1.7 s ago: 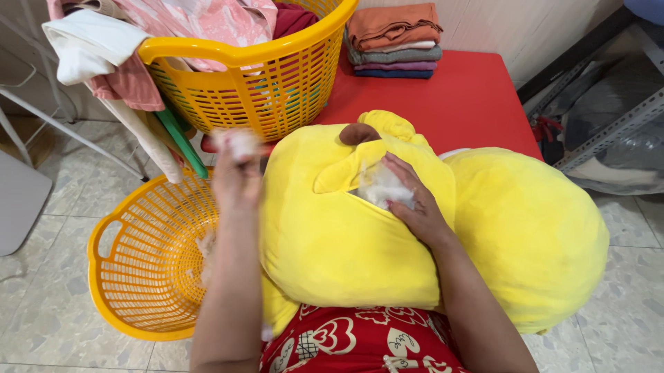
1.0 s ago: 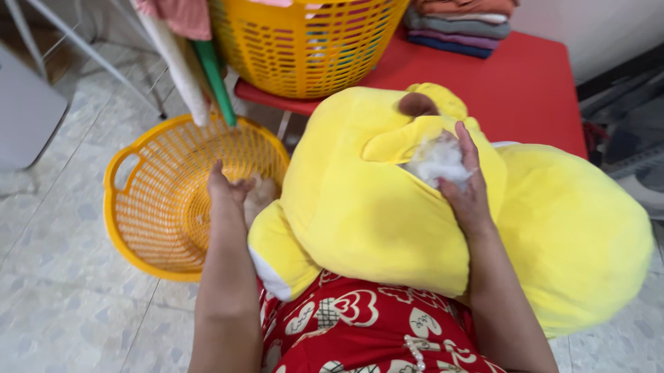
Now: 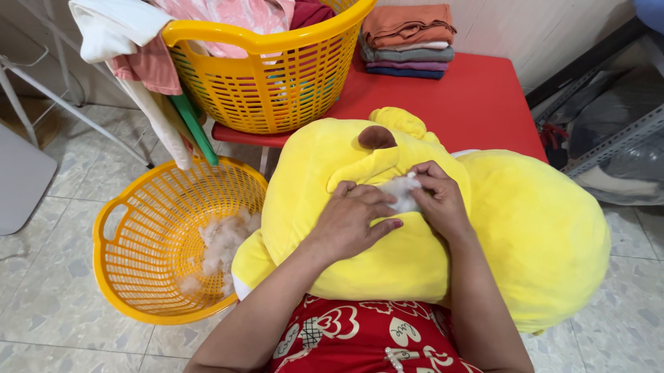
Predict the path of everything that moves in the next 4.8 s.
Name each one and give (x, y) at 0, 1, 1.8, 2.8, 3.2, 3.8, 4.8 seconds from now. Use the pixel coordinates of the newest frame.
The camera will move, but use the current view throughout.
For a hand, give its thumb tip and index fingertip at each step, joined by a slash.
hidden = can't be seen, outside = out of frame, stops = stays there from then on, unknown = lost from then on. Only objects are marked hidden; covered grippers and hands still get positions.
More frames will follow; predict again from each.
large yellow plush toy: (425, 228) (425, 230) (424, 228) (428, 226) (427, 227) (409, 230) (446, 230)
white stuffing tuft: (405, 189) (418, 189) (432, 166) (366, 153) (337, 142) (196, 219) hidden
left hand: (399, 225)/(393, 214) (395, 224)/(388, 219) (403, 201)/(387, 161) (365, 153)/(371, 151) (325, 141)/(328, 135) (192, 218)/(196, 217) (429, 176)/(425, 169)
right hand: (409, 188)/(401, 180) (427, 194)/(415, 182) (437, 175)/(450, 134) (382, 201)/(384, 167) (385, 201)/(380, 167) (383, 193)/(380, 171) (427, 199)/(446, 149)

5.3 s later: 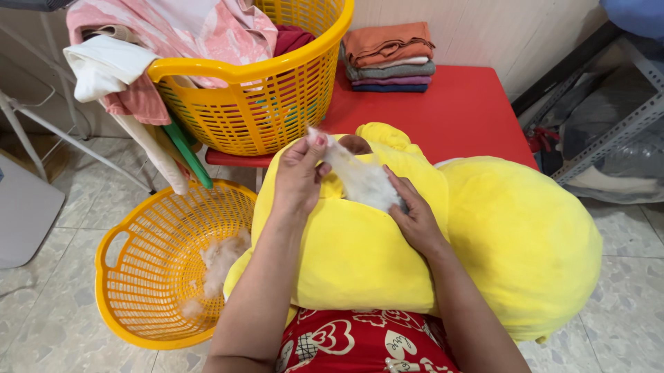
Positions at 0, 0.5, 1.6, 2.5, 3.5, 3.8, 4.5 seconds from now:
white stuffing tuft: (334, 153) (294, 140) hidden hidden hidden hidden hidden
white stuffing tuft: hidden hidden hidden (420, 160) (348, 158) (348, 160) (328, 164)
left hand: (320, 141)/(325, 142) (283, 133)/(295, 130) (230, 168)/(220, 153) (387, 209)/(379, 186) (336, 150)/(342, 144) (342, 158)/(346, 150) (309, 154)/(316, 146)
right hand: (391, 209)/(385, 171) (346, 200)/(353, 151) (407, 182)/(409, 144) (434, 146)/(431, 135) (372, 181)/(373, 175) (369, 179)/(373, 154) (367, 183)/(356, 186)

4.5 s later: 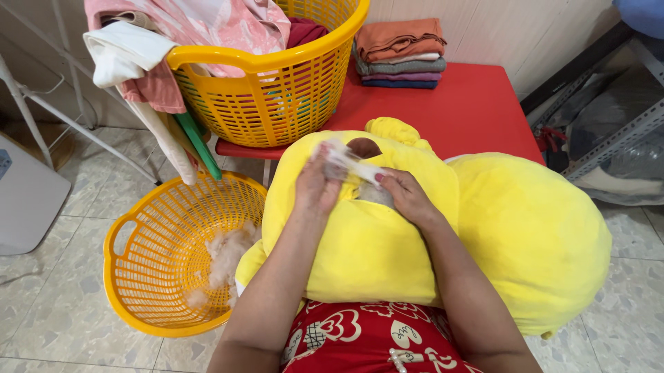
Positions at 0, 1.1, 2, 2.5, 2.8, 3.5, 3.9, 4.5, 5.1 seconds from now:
large yellow plush toy: (428, 232) (416, 225) (429, 226) (430, 229) (424, 228) (427, 230) (419, 231) (425, 231) (430, 232)
white stuffing tuft: hidden (385, 168) (390, 152) (271, 135) (214, 205) hidden hidden hidden hidden
white stuffing tuft: hidden hidden hidden hidden hidden (387, 175) (397, 173) (367, 174) (366, 186)
left hand: (321, 147)/(328, 139) (206, 224)/(203, 230) (402, 158)/(406, 147) (275, 133)/(276, 122) (216, 191)/(214, 189) (224, 173)/(208, 169) (407, 196)/(389, 166) (370, 180)/(374, 174) (374, 190)/(382, 179)
right hand: (379, 177)/(368, 180) (388, 174)/(378, 177) (409, 173)/(414, 144) (387, 190)/(382, 185) (386, 184)/(388, 182) (383, 189)/(385, 175) (402, 176)/(401, 175) (383, 194)/(382, 173) (370, 203)/(371, 186)

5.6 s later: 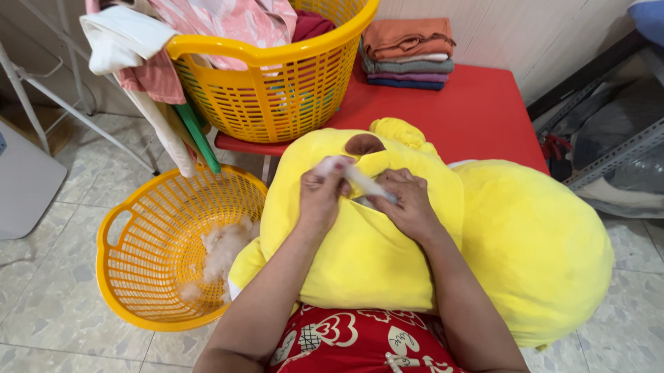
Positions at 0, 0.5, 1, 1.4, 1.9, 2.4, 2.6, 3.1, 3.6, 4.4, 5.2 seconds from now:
white stuffing tuft: (340, 170) (216, 170) hidden hidden hidden hidden hidden hidden hidden hidden hidden
white stuffing tuft: hidden hidden (393, 183) (393, 183) (393, 189) (370, 177) (352, 172) (294, 149) (325, 159) (364, 169) (318, 167)
left hand: (341, 163)/(350, 162) (215, 171)/(206, 161) (205, 215)/(206, 217) (222, 158)/(201, 141) (394, 202)/(382, 180) (362, 163)/(368, 167) (337, 156)/(347, 161) (278, 144)/(286, 139) (311, 158)/(305, 145) (358, 179)/(361, 167) (313, 164)/(317, 158)
right hand: (372, 203)/(374, 196) (380, 195)/(386, 186) (382, 192)/(382, 186) (413, 187)/(396, 169) (409, 183)/(407, 178) (374, 211)/(381, 174) (373, 210)/(376, 184) (375, 212)/(377, 185) (360, 210)/(364, 149) (377, 183)/(371, 164) (348, 199)/(348, 193)

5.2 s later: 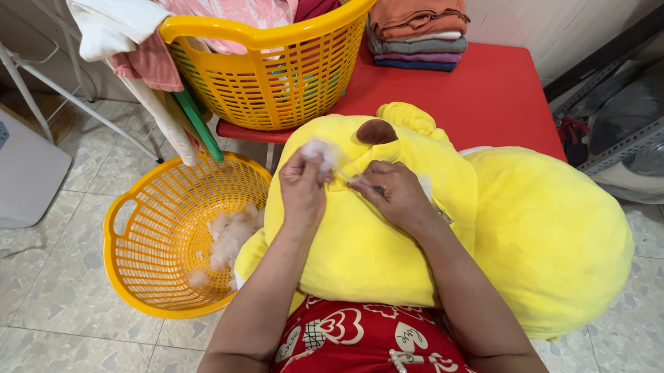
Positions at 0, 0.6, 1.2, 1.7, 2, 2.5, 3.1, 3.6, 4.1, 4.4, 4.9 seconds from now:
large yellow plush toy: (440, 227) (431, 223) (422, 226) (437, 227) (447, 226) (442, 227) (436, 229) (438, 227) (424, 222) (430, 221) (429, 227)
white stuffing tuft: (321, 154) (212, 189) hidden hidden hidden hidden hidden hidden hidden hidden hidden
white stuffing tuft: hidden hidden hidden hidden (399, 167) (363, 146) (310, 128) (242, 137) (237, 193) hidden hidden
left hand: (316, 152)/(320, 145) (212, 186)/(203, 180) (213, 176)/(203, 168) (429, 190)/(422, 173) (401, 163)/(400, 157) (351, 139)/(353, 132) (305, 128)/(305, 121) (232, 142)/(223, 134) (222, 189)/(207, 197) (220, 171)/(208, 168) (406, 165)/(399, 149)
right hand: (353, 189)/(353, 183) (354, 194)/(354, 189) (414, 162)/(407, 144) (472, 157)/(447, 141) (425, 175)/(413, 156) (393, 188)/(396, 171) (382, 179)/(378, 168) (389, 177)/(388, 177) (384, 174)/(383, 174) (387, 176)/(386, 171) (406, 169)/(395, 159)

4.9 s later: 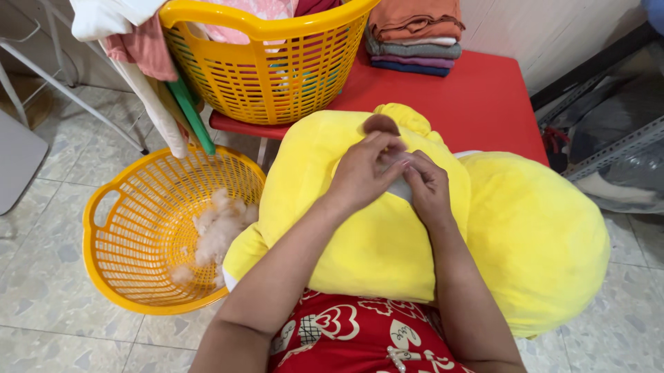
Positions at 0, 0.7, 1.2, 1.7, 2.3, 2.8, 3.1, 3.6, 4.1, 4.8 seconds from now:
white stuffing tuft: hidden (389, 172) (380, 171) (371, 168) (391, 162) (398, 156) (375, 151) (388, 175) (389, 168) (359, 164)
left hand: (406, 164)/(400, 148) (383, 174)/(379, 165) (376, 167)/(377, 159) (362, 160)/(363, 153) (381, 190)/(373, 157) (370, 190)/(377, 180) (368, 174)/(372, 157) (365, 178)/(368, 150) (378, 188)/(380, 156) (350, 154)/(349, 148)
right hand: (405, 168)/(394, 158) (394, 189)/(398, 158) (386, 192)/(389, 174) (376, 185)/(383, 173) (401, 157)/(394, 160) (412, 147)/(402, 147) (389, 155)/(381, 140) (375, 186)/(385, 139) (398, 173)/(401, 158) (353, 203)/(373, 162)

